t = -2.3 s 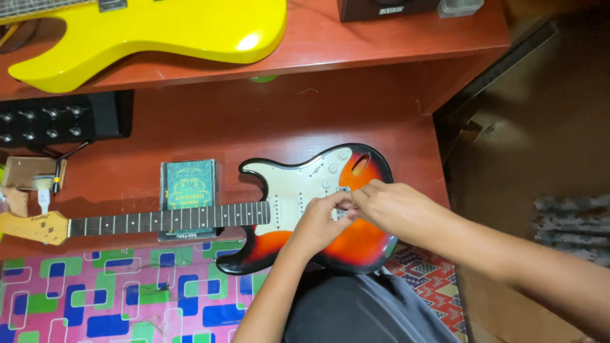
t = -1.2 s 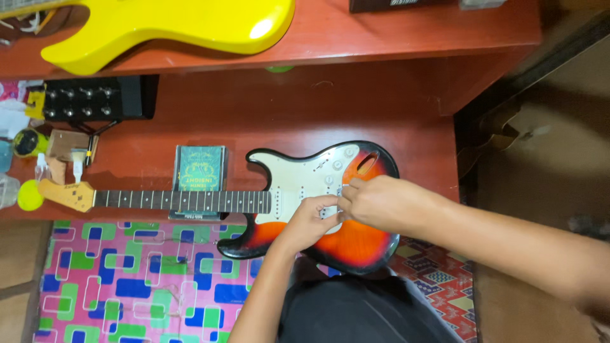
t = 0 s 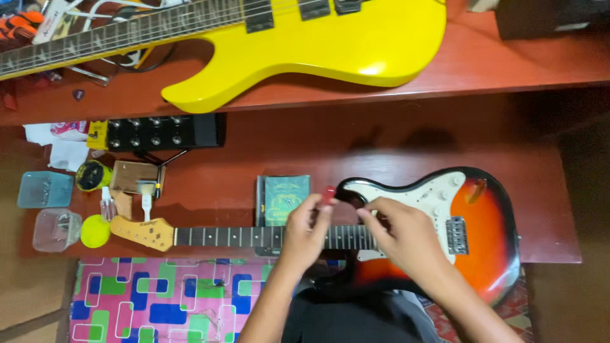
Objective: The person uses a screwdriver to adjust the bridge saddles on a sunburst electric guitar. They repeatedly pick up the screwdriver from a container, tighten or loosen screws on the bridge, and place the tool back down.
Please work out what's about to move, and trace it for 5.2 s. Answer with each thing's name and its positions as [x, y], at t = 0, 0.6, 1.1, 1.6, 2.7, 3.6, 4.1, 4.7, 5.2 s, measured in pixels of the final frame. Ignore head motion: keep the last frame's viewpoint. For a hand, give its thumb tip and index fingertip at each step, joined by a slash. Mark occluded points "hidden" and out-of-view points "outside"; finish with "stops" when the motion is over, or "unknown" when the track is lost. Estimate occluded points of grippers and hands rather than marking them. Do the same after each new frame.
red-handled screwdriver: [327, 198] [283, 197] [279, 195] [279, 195] [274, 200] [272, 206] [362, 228] [555, 245] [503, 229]
left hand: [330, 207]/[337, 204] [286, 203]/[285, 200] [282, 201]/[282, 200] [283, 200]/[282, 199] [281, 204]/[282, 205] [282, 210]/[280, 207] [374, 236]/[371, 215] [441, 228]/[446, 217] [443, 232]/[445, 226]
right hand: [361, 214]/[365, 219] [299, 209]/[294, 204] [296, 211]/[295, 201] [301, 207]/[302, 200] [456, 231]/[459, 228] [441, 230]/[444, 228] [470, 248]/[465, 222] [558, 241]/[544, 235] [507, 230]/[497, 224]

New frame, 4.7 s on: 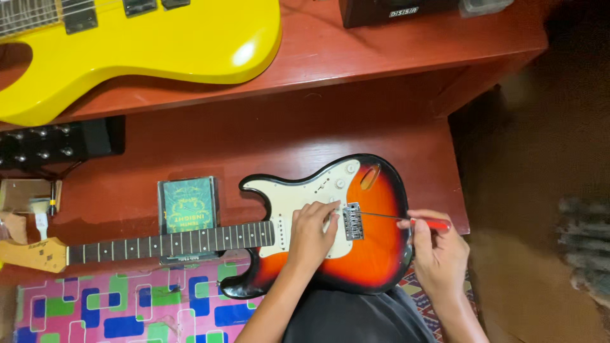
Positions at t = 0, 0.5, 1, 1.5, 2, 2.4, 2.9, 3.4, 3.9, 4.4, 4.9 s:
red-handled screwdriver: [419, 222] [384, 210] [369, 214] [369, 211] [366, 204] [357, 201] [366, 198] [361, 195] [357, 190] [352, 199] hidden
left hand: [336, 215]/[341, 203] [345, 218]/[346, 212] [343, 218]/[346, 213] [373, 227]/[373, 202] [363, 212]/[373, 204] [358, 208]/[362, 190] [369, 207]/[368, 191] [369, 205]/[363, 170] [360, 200]/[359, 162] [359, 218]/[363, 202] [356, 208]/[361, 205]
right hand: [421, 218]/[412, 213] [387, 211]/[380, 206] [364, 217]/[372, 219] [367, 219]/[374, 218] [365, 213]/[361, 208] [359, 209]/[357, 201] [364, 207]/[367, 201] [359, 207]/[362, 198] [355, 203]/[362, 197] [361, 208]/[368, 204] [361, 204]/[367, 202]

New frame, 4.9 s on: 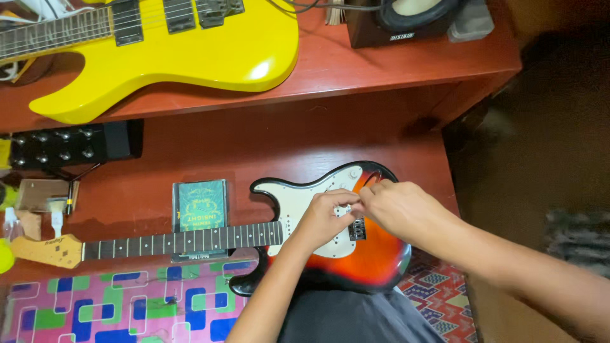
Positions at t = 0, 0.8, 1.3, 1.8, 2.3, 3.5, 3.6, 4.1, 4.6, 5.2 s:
right hand: [368, 206]/[373, 204] [367, 197]/[370, 196] [363, 201]/[377, 203] [361, 199]/[374, 194] [369, 219]/[371, 197] [372, 195]/[374, 200] [370, 201]/[371, 191] [372, 202]/[365, 196] [366, 205]/[370, 200] [374, 199]/[377, 201]

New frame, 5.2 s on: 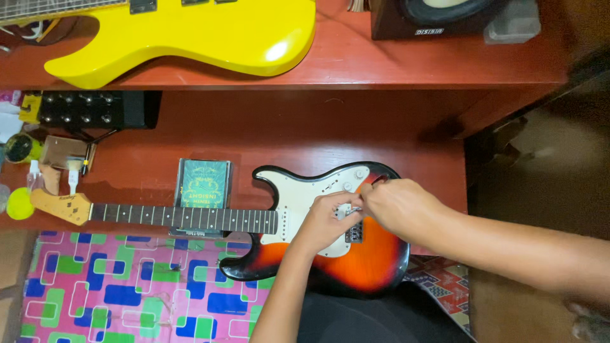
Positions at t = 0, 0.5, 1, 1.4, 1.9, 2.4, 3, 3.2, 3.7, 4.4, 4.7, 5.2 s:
red-handled screwdriver: hidden hidden hidden [346, 195] [172, 176] [186, 176] [270, 199] [281, 209] [309, 218] [385, 227] [376, 227] [372, 225]
left hand: [359, 214]/[369, 206] [358, 207]/[366, 203] [362, 215]/[370, 211] [350, 203]/[365, 204] [177, 178]/[181, 180] [188, 179]/[194, 184] [268, 207]/[271, 210] [279, 220]/[281, 221] [294, 226]/[308, 219] [345, 224]/[347, 214] stops
right hand: [374, 201]/[376, 204] [372, 200]/[373, 198] [369, 207]/[371, 202] [350, 187]/[376, 192] [202, 199]/[202, 187] [209, 188]/[213, 180] [353, 225]/[359, 225] [352, 223]/[359, 223] [345, 223]/[352, 215] [384, 229]/[381, 224] [376, 229]/[373, 223] [365, 228]/[370, 223]

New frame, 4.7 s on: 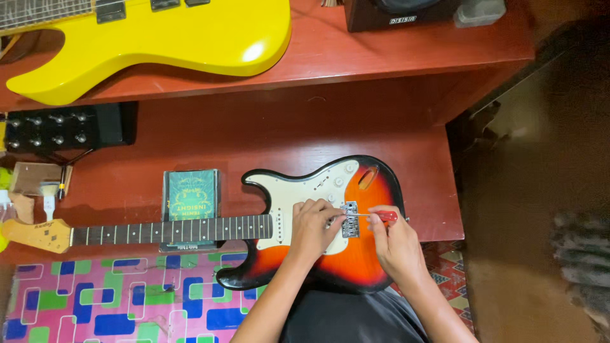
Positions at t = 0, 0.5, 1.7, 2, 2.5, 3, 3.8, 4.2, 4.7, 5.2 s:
red-handled screwdriver: [376, 216] [371, 215] [355, 198] [355, 202] [355, 197] [365, 199] [359, 199] [360, 195] [364, 199] [363, 204]
left hand: [346, 218]/[345, 212] [343, 216]/[343, 212] [357, 203]/[359, 191] [358, 207]/[360, 194] [355, 200]/[363, 186] [363, 207]/[370, 190] [361, 206]/[365, 184] [357, 196]/[364, 183] [371, 206]/[361, 190] [360, 208]/[366, 199]
right hand: [375, 218]/[372, 213] [365, 218]/[369, 213] [357, 208]/[354, 203] [355, 215]/[352, 205] [359, 209]/[354, 202] [364, 207]/[367, 208] [361, 210]/[367, 203] [360, 206]/[362, 202] [359, 208]/[366, 207] [371, 209]/[378, 207]

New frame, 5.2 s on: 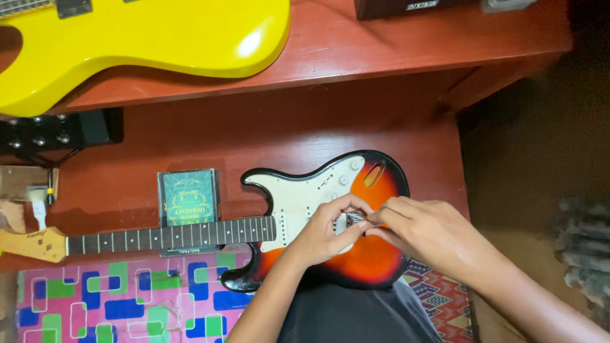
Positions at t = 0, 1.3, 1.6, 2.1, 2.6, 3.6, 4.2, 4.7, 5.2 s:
red-handled screwdriver: [370, 220] hidden hidden hidden hidden hidden [346, 202] [98, 266] outside
left hand: [366, 224]/[373, 214] [357, 223]/[364, 220] [358, 220]/[360, 224] [361, 220]/[368, 210] [355, 217]/[362, 209] [363, 217]/[374, 214] [340, 216]/[353, 209] [94, 295]/[106, 278] outside
right hand: [378, 227]/[385, 224] [356, 216]/[375, 217] [374, 221]/[372, 212] [361, 217]/[372, 207] [365, 210]/[375, 213] [378, 211]/[378, 209] [359, 202]/[373, 219] [80, 300]/[95, 288] outside/[12, 300]

